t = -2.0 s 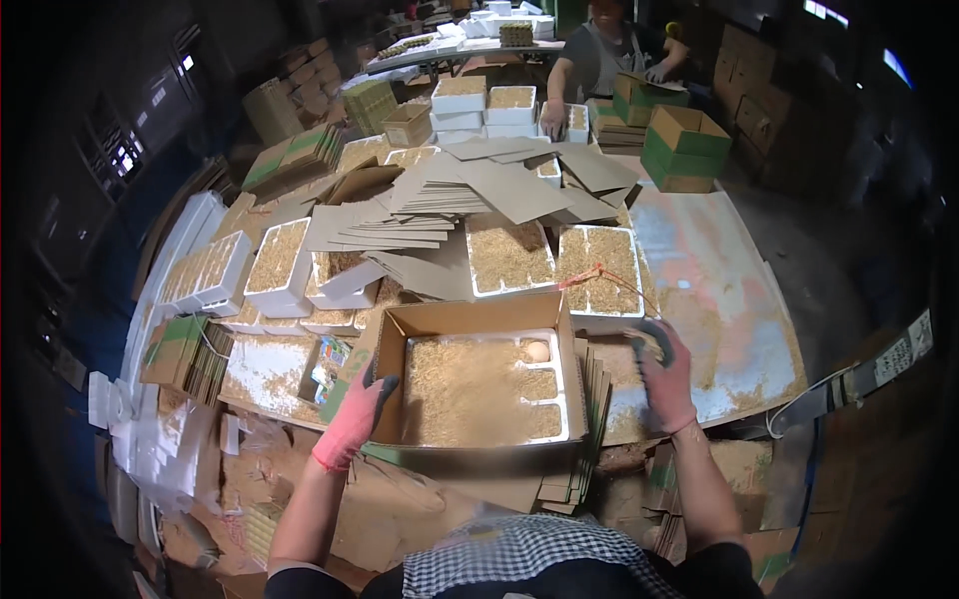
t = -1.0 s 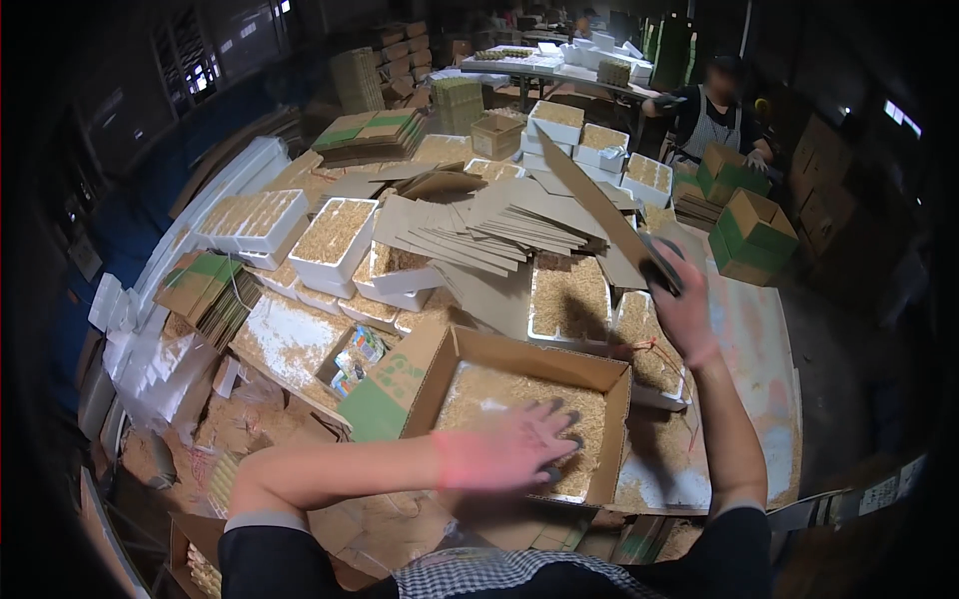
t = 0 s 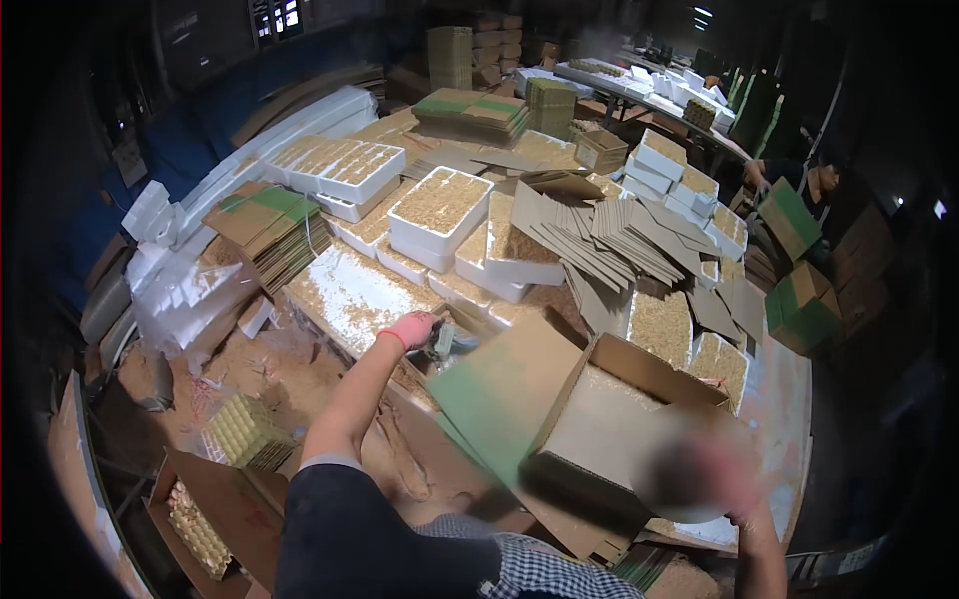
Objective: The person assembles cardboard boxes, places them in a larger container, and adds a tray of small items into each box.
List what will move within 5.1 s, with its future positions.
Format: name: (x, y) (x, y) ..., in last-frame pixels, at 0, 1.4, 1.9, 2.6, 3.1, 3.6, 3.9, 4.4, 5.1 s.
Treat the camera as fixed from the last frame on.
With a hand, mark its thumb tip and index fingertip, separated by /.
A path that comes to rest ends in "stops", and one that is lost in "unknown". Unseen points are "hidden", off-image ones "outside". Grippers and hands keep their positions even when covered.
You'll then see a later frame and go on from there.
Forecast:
brown and green cardboard box: (629, 425) (609, 430) (742, 511) (752, 507) stops
brown and green cardboard box: (502, 397) (502, 397) (502, 397) (603, 446) (637, 453) (654, 451) (637, 461) (618, 451) (571, 418)
cardboard liner sheet: (622, 431) (616, 438) (743, 510) (759, 506) stops
small blue and white packet: (442, 337) (576, 438) hidden hidden hidden hidden hidden (744, 488) (744, 488)
left hand: (428, 334)/(435, 330) (556, 414)/(552, 393) (734, 490)/(717, 490) (509, 380)/(483, 358) (639, 435)/(685, 404) (576, 469)/(588, 445) (626, 435)/(646, 404) (603, 454)/(619, 379) (511, 366)/(520, 338)
right hand: (677, 482)/(674, 456) (646, 455)/(667, 438) (752, 545)/(753, 541) (671, 502)/(688, 489) (732, 431)/(750, 379) (712, 388)/(722, 361) (699, 415)/(690, 393) (696, 420)/(724, 399) (668, 400)/(668, 373)

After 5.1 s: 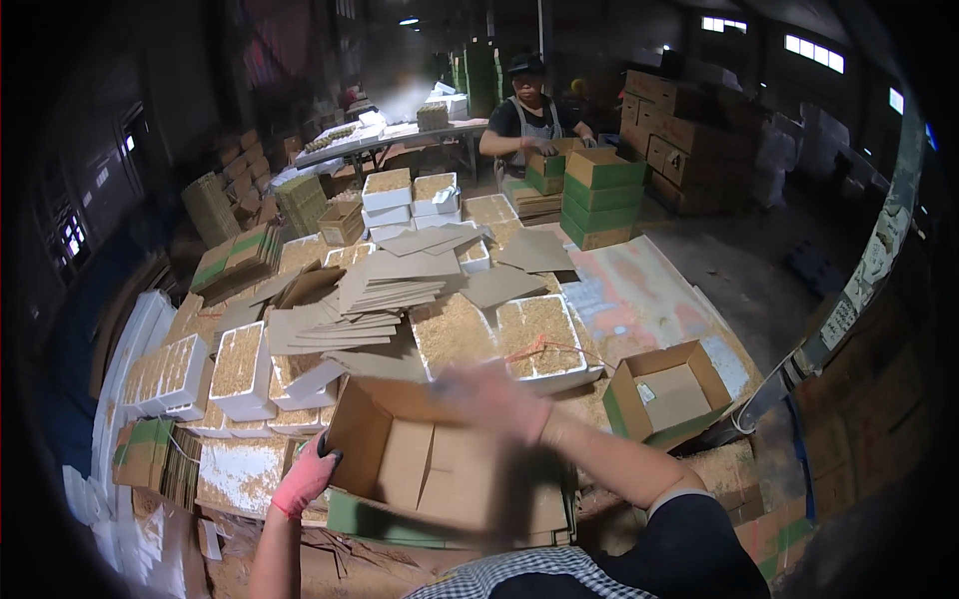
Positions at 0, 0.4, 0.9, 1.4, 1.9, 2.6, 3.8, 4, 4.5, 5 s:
brown and green cardboard box: (427, 461) (412, 464) (424, 456) (438, 453) (467, 493) (457, 427) (475, 422) (472, 416) (665, 369) (681, 377)
white foam tray of eggs and husks: (539, 338) (539, 338) (549, 337) (579, 311) (467, 428) (437, 423) hidden hidden hidden hidden
cardboard liner sheet: hidden hidden hidden hidden hidden (270, 324) (479, 429) (485, 417) (678, 351) (698, 368)
red string: (536, 347) (609, 459) hidden hidden hidden hidden hidden hidden hidden hidden
left hand: (339, 457)/(337, 431) (338, 455)/(341, 436) (348, 451)/(345, 430) (364, 461)/(364, 429) (410, 430)/(406, 410) (252, 327)/(256, 331) (412, 437)/(395, 413) (419, 430)/(423, 420) (621, 381)/(634, 388) (591, 405)/(568, 385)
right hand: (459, 405)/(451, 382) (623, 491)/(623, 482) (568, 396)/(577, 384) (630, 342)/(617, 330) (552, 390)/(547, 395) (487, 441)/(491, 419) (530, 406)/(536, 396) (508, 413)/(526, 384) (703, 423)/(703, 413) (720, 419)/(728, 387)

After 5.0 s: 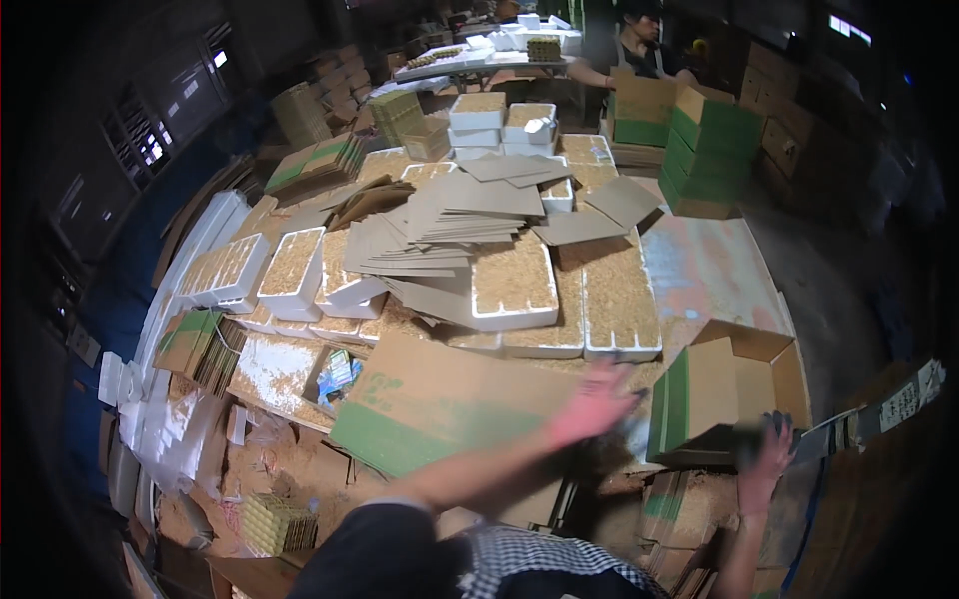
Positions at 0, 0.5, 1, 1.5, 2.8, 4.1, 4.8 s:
brown and green cardboard box: (450, 419) (456, 391) (399, 368) (454, 391) (429, 394) (424, 402) (450, 368)
white foam tray of eggs and husks: (512, 280) (512, 280) (512, 280) (512, 280) (512, 280) (428, 375) (420, 367)
left hand: (628, 389)/(613, 359) (367, 360)/(345, 338) (432, 395)/(435, 357) (432, 383)/(429, 338) (353, 394)/(355, 369) (421, 298)/(457, 321) (382, 323)/(398, 328)
right hand: (752, 456)/(773, 423) (571, 427)/(607, 395) (533, 332)/(524, 288) (513, 352)/(527, 335) (376, 427)/(370, 390) (556, 330)/(561, 326) (439, 365)/(421, 337)

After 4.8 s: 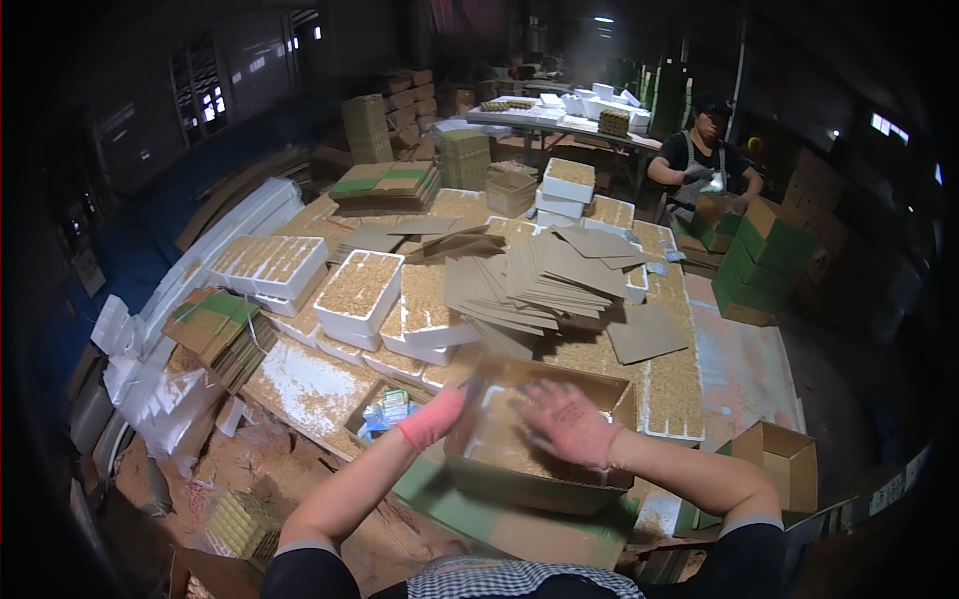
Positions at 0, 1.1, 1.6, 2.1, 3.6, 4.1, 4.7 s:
brown and green cardboard box: (539, 437) (536, 449) (546, 432) (548, 441) (796, 462) (799, 452) (799, 452)
brown and green cardboard box: (502, 517) (502, 517) (502, 517) (502, 517) (502, 517) (502, 517) (653, 520)
cardboard liner sheet: hidden (537, 435) (515, 434) (530, 444) (807, 460) (813, 453) (813, 453)
left hand: (482, 382)/(490, 389) (482, 464)/(487, 462) (397, 405)/(384, 400) (396, 368)/(396, 357) (752, 447)/(738, 447) (569, 426)/(568, 420) (529, 419)/(557, 370)
right hand: (541, 435)/(527, 405) (573, 459)/(562, 428) (564, 487)/(529, 435) (590, 475)/(583, 437) (779, 524)/(785, 523) (655, 531)/(676, 511) (685, 445)/(717, 411)

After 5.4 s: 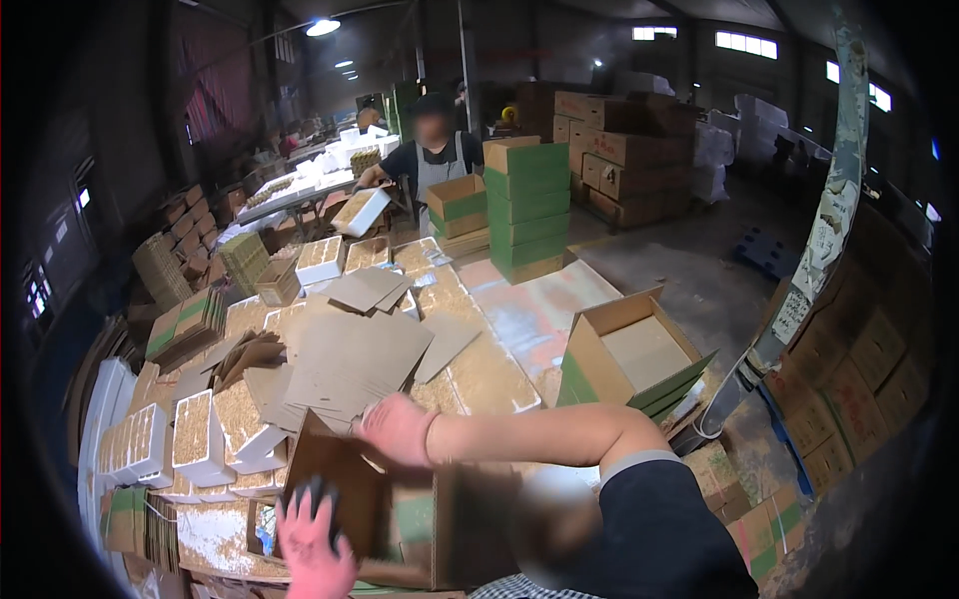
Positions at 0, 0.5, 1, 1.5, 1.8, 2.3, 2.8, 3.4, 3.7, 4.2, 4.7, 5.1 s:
brown and green cardboard box: (393, 509) (380, 522) (366, 488) (364, 499) (360, 511) (408, 477) (384, 470) (371, 471) (371, 487) (384, 475) (443, 402) (643, 313)
white foam tray of eggs and husks: (491, 377) (491, 377) (491, 377) (491, 384) (490, 384) (422, 408) (362, 481) (375, 474) hidden hidden hidden hidden
cardboard liner sheet: hidden hidden hidden hidden hidden hidden (258, 396) (207, 294) (358, 461) (374, 480) (407, 402) (646, 307)
left hand: (341, 538)/(325, 498) (342, 523)/(310, 472) (329, 551)/(325, 537) (299, 490)/(297, 474) (294, 505)/(290, 487) (324, 458)/(338, 452) (321, 476)/(322, 463) (246, 379)/(248, 365) (337, 531)/(352, 523) (314, 493)/(300, 462) (388, 433)/(420, 425) (581, 326)/(588, 331)
right hand: (387, 443)/(384, 432) (361, 441)/(373, 402) (370, 551)/(330, 511) (510, 402)/(516, 403) (501, 397)/(510, 398) (489, 402)/(479, 401) (407, 473)/(396, 433) (415, 436)/(414, 414) (423, 381)/(420, 359) (459, 439)/(463, 412) (532, 355)/(533, 332) (695, 388)/(691, 371)

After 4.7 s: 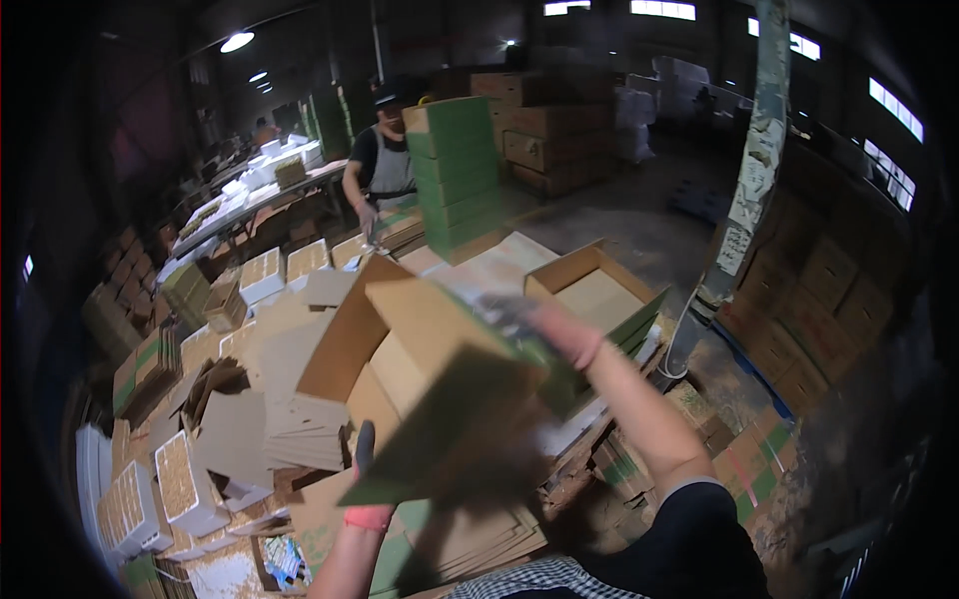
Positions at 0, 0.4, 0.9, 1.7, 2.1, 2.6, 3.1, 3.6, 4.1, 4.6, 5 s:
brown and green cardboard box: (427, 377) (602, 265) (592, 280) stops
brown and green cardboard box: (412, 539) (412, 539) (412, 539) (344, 501) (367, 497) (347, 514) (337, 519) (360, 519) (363, 526) (380, 488) (375, 539)
white foam tray of eggs and husks: (400, 404) (400, 404) (400, 404) (400, 404) (400, 404) (400, 404) (400, 404) (400, 404) (415, 394) (440, 431) (379, 484)
cardboard liner sheet: (393, 382) (604, 259) (610, 274) stops
left hand: (377, 423)/(406, 410) (543, 289)/(550, 293) (328, 489)/(317, 484) (354, 496)/(348, 466) (314, 549)/(307, 535) (348, 505)/(335, 484) (282, 548)/(272, 521) (298, 536)/(289, 506) (294, 544)/(284, 518) (329, 481)/(331, 464) (323, 502)/(316, 480)
right hand: (503, 319)/(499, 299) (665, 328)/(658, 314) (557, 436)/(556, 403) (416, 446)/(387, 409) (390, 396)/(373, 381) (351, 445)/(340, 404) (398, 547)/(391, 516) (375, 493)/(355, 472) (447, 386)/(450, 380) (509, 368)/(500, 370) (385, 426)/(396, 424)

